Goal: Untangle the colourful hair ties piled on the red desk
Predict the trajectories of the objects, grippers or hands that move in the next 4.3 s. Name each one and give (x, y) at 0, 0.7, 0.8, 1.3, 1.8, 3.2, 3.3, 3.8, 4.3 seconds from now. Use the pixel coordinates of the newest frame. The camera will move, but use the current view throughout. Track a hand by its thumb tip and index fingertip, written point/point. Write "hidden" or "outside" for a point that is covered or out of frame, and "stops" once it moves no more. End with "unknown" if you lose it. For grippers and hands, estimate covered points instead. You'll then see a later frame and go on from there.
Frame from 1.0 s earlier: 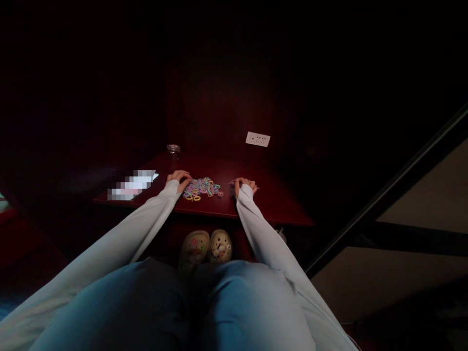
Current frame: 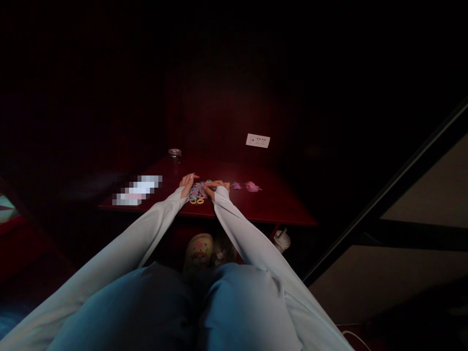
purple hair tie: hidden (203, 184) (203, 184) (205, 184) (210, 182) (237, 185) stops
left hand: (192, 173)/(199, 178) (200, 186)/(201, 188) (199, 185)/(202, 187) (201, 185)/(202, 189) (200, 184)/(202, 189) (197, 183)/(201, 190) (197, 184)/(201, 190) (198, 184)/(201, 191) (201, 183)/(203, 187)
right hand: (203, 185)/(203, 185) (206, 182)/(205, 183) (206, 183)/(205, 184) (207, 183)/(205, 185) (215, 179)/(214, 182) (242, 182)/(241, 184) (242, 183)/(241, 186) (237, 184)/(238, 186) (238, 180)/(238, 183)

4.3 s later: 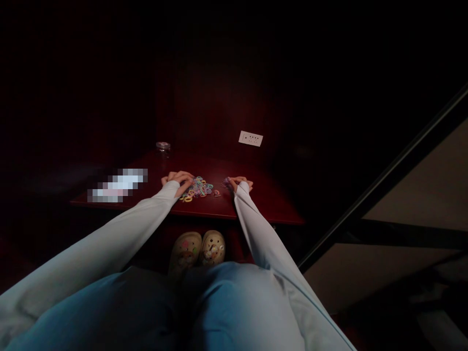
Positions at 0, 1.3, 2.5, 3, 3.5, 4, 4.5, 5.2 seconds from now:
purple hair tie: (194, 179) (223, 182) (225, 183) hidden hidden hidden hidden hidden
left hand: (191, 179)/(193, 184) (220, 180)/(218, 183) unknown
right hand: (230, 177)/(230, 180) (227, 180)/(225, 182) (230, 183)/(231, 186) (221, 182)/(221, 187) (231, 178)/(228, 188) (221, 181)/(219, 187) (217, 188)/(214, 187) (210, 187)/(205, 184)

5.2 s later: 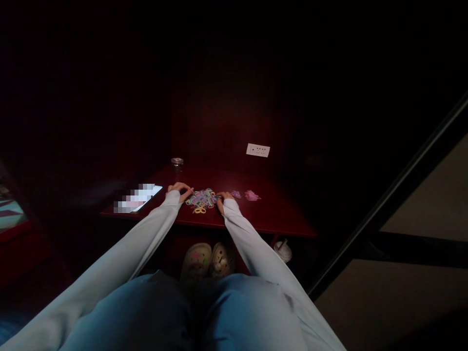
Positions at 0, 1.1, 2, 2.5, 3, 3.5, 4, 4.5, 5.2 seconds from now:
left hand: (193, 190)/(191, 193) (195, 201)/(198, 199) (198, 200)/(202, 192) (198, 199)/(203, 194) (202, 203)/(204, 198) (201, 203)/(204, 198) (204, 199)/(207, 193) (206, 191)/(208, 192) (201, 188)/(204, 193)
right hand: (219, 199)/(215, 196) (208, 200)/(206, 196) (209, 200)/(207, 194) (209, 202)/(206, 199) (211, 199)/(209, 193) (207, 198)/(206, 197) (213, 190)/(213, 192) (210, 190)/(210, 193) (209, 194)/(208, 194)

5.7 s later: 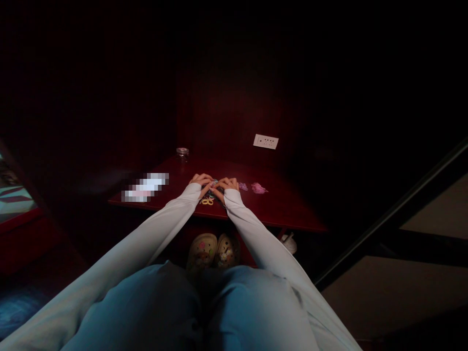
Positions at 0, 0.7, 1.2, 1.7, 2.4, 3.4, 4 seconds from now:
purple hair tie: (214, 184) (214, 183) (216, 182) (233, 179) (240, 187) hidden hidden
left hand: (211, 183)/(213, 186) (211, 183)/(213, 185) (211, 183)/(214, 185) (207, 182)/(212, 183) (208, 188)/(212, 190) (211, 193)/(212, 192) (211, 194)/(211, 193)
right hand: (208, 187)/(211, 189) (212, 186)/(213, 187) (216, 184)/(217, 186) (233, 181)/(234, 184) (232, 185)/(232, 185) (221, 192)/(219, 189) (221, 191)/(219, 189)

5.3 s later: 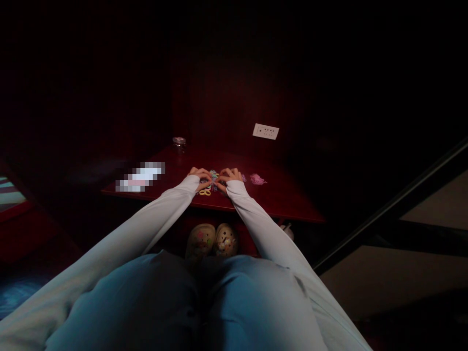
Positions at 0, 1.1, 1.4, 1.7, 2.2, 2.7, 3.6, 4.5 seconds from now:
purple hair tie: (214, 182) (245, 173) (244, 177) (241, 177) (241, 177) hidden hidden hidden
left hand: (211, 183)/(210, 183) (209, 179)/(212, 179) (209, 179)/(211, 179) (209, 178)/(211, 179) (208, 179)/(211, 179) (204, 177)/(210, 178) (211, 182)/(214, 183) (213, 186)/(213, 184)
right hand: (214, 183)/(214, 182) (249, 169)/(247, 174) (247, 173)/(247, 177) (251, 171)/(249, 176) (252, 172)/(249, 176) (241, 172)/(239, 173) (219, 186)/(217, 186) (215, 185)/(216, 186)

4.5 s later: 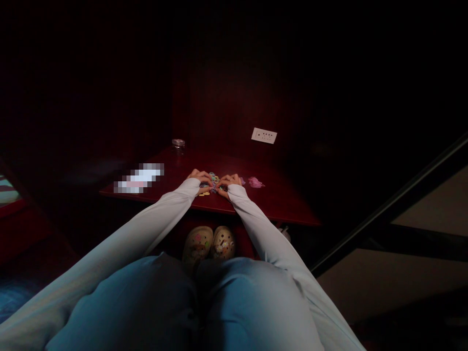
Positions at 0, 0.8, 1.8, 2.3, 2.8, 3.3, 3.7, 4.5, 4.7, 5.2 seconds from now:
purple hair tie: (214, 188) (214, 188) (215, 184) (224, 176) (240, 179) hidden hidden hidden hidden hidden
purple hair tie: hidden hidden hidden hidden hidden hidden (214, 187) (215, 182) (215, 179) (244, 175)
left hand: (212, 188)/(211, 186) (212, 187)/(211, 186) (212, 185)/(210, 184) (210, 180)/(211, 179) (210, 183)/(212, 182) (209, 184)/(213, 184) (208, 185)/(213, 184) (212, 184)/(212, 183) (213, 180)/(212, 184) (209, 177)/(210, 180)
right hand: (214, 187)/(215, 188) (215, 186)/(215, 187) (216, 187)/(215, 183) (225, 178)/(225, 180) (245, 178)/(245, 181) (223, 181)/(223, 180) (213, 186)/(216, 185) (215, 179)/(215, 182) (217, 178)/(218, 180) (245, 172)/(244, 177)

